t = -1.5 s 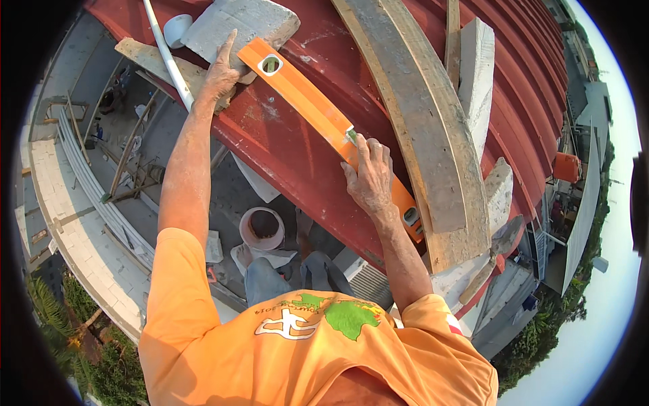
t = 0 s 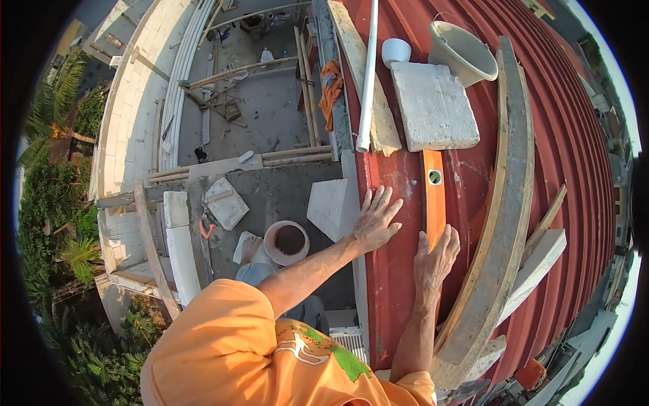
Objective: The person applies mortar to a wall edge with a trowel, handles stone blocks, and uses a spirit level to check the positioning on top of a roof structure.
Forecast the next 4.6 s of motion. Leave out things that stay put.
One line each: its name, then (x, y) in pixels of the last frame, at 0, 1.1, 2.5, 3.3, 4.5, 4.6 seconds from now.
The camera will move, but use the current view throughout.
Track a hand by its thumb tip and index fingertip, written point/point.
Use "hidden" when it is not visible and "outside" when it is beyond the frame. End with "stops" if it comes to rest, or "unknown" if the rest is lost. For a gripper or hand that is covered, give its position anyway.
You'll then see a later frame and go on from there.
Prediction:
orange spirit level: (436, 231) (436, 251) stops
long white PVC pipe: (372, 46) (369, 25) (378, 37) (377, 28) (376, 38) (378, 37)
short weathered wooden plank: (365, 81) (388, 119) (397, 239) (392, 241) stops
left hand: (399, 217)/(400, 192) (357, 128)/(343, 112) (370, 141)/(357, 121) (374, 140)/(357, 115) (364, 154)/(357, 124) (364, 154)/(356, 123)
right hand: (422, 233)/(446, 220) (373, 195)/(409, 181) (381, 304)/(409, 299) (458, 295)/(499, 293) (508, 281)/(525, 293) (507, 281)/(525, 293)

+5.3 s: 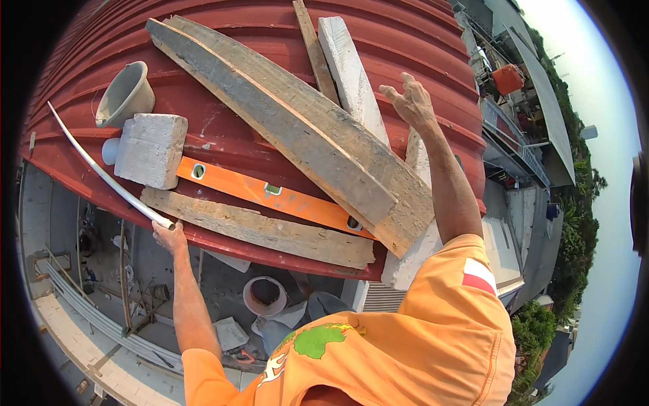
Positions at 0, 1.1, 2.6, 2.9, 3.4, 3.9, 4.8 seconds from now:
long white PVC pipe: (97, 170) (92, 168) (128, 268) (132, 282) (127, 201) (127, 202) (124, 184)
left hand: (178, 220)/(153, 218) (178, 208)/(157, 209) (286, 335)/(278, 317) (282, 337)/(264, 318) (276, 383)/(269, 378) (342, 400)/(345, 404) (309, 396)/(309, 394)
right hand: (383, 86)/(407, 74) (445, 241)/(462, 223) (169, 261)/(179, 259) (173, 274)/(179, 270) (200, 208)/(207, 203) (211, 217)/(216, 209) (236, 222)/(241, 192)

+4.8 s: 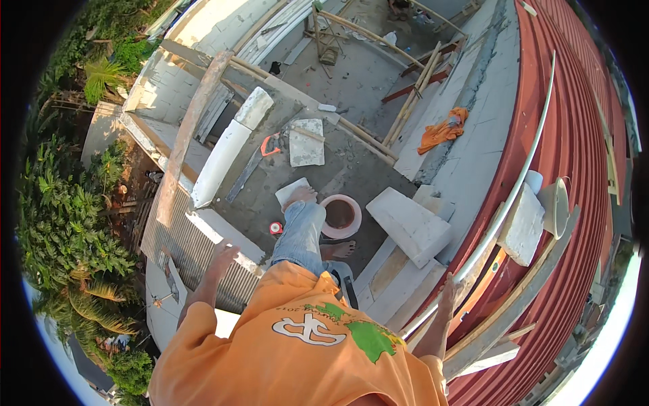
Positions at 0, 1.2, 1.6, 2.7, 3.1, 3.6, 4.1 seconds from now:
long white PVC pipe: (517, 188) (511, 198) (513, 195) (515, 193) (518, 192) (505, 195) (513, 196)
left hand: (238, 245)/(235, 240) (234, 215)/(232, 209) (212, 190)/(210, 184) (192, 173)/(193, 169) (206, 178)/(206, 176) (204, 180)/(206, 176) (238, 143)/(238, 141)
right hand: (450, 270)/(461, 275) (444, 278)/(468, 285) (452, 275)/(472, 285) (448, 276)/(458, 289) (446, 280)/(456, 291) (447, 268)/(456, 277) (446, 273)/(456, 283)

